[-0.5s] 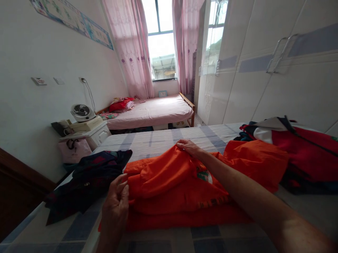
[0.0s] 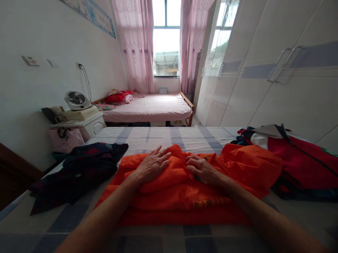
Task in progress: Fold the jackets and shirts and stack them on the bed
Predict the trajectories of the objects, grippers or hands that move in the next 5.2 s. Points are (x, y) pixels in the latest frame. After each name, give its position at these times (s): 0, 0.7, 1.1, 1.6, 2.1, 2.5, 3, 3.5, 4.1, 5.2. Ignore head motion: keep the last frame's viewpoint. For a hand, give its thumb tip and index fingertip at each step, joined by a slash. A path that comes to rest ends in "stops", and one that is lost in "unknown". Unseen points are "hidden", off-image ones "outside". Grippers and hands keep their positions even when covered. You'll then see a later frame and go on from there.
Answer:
orange jacket: (182, 184) (186, 188) (189, 189) (186, 190) (176, 179) (193, 185) (170, 188) (171, 199) (167, 177) (167, 182)
left hand: (167, 160)/(170, 153) (182, 178)/(183, 165) (182, 181)/(182, 168) (180, 176)/(182, 164) (198, 198)/(195, 180) (221, 205)/(217, 184) unknown
right hand: (188, 163)/(186, 165) (263, 163)/(272, 157) (305, 163)/(311, 156) (213, 203)/(204, 186) (237, 181)/(229, 182) (248, 186)/(248, 188) (142, 214)/(140, 210) (186, 158)/(185, 156) (201, 165)/(200, 164) (168, 163)/(169, 154)

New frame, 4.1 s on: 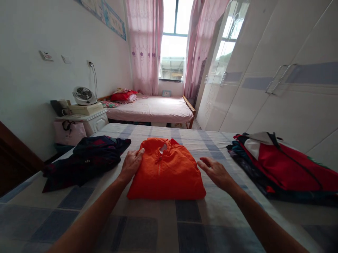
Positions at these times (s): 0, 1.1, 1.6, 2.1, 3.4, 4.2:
orange jacket: (166, 171) (166, 176) (166, 176) (166, 176) (170, 171) (186, 169)
right hand: (197, 161)/(197, 162) (168, 159)/(169, 152) (168, 158)/(169, 152) (169, 158)/(169, 152) (199, 181)/(195, 178) (202, 174)/(207, 172)

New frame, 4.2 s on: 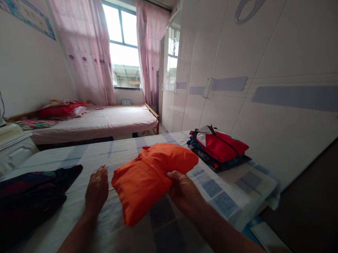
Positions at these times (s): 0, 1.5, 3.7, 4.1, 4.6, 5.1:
orange jacket: (151, 176) (210, 143) stops
navy shirt with red and green pattern: (33, 197) (33, 197) (141, 185) (137, 190) (149, 162) (129, 196)
left hand: (106, 171)/(109, 167) (111, 173)/(115, 173) (122, 191)/(123, 181) (122, 215)/(124, 191) (111, 193)/(116, 187) (53, 172)/(51, 157)
right hand: (166, 174)/(170, 171) (194, 150)/(198, 139) unknown

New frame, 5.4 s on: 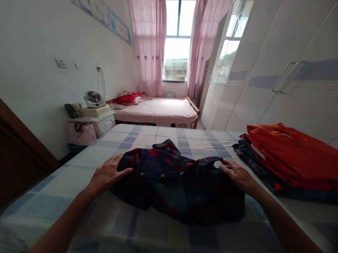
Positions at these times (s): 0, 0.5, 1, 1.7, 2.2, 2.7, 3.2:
navy shirt with red and green pattern: (177, 184) (180, 157) (183, 148) (179, 160) (175, 173) (171, 187) (171, 188)
left hand: (130, 167)/(124, 153) (103, 135)/(101, 126) (104, 104)/(98, 98) (133, 166)/(140, 163) unknown
right hand: (221, 166)/(220, 161) (262, 147)/(256, 139) unknown

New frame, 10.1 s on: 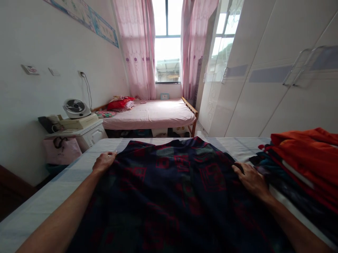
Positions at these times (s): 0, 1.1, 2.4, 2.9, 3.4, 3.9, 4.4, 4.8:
navy shirt with red and green pattern: (174, 193) (165, 180) (166, 205) (163, 215) (166, 211) (166, 213) (161, 177) (164, 176)
left hand: (116, 152)/(114, 156) (116, 131)/(116, 132) outside outside outside outside (85, 176)/(87, 174) (85, 199)/(89, 183)
right hand: (234, 166)/(234, 164) (204, 129)/(205, 128) outside/(256, 228) (274, 245)/(264, 236) outside outside (227, 152)/(223, 153) (236, 183)/(235, 181)

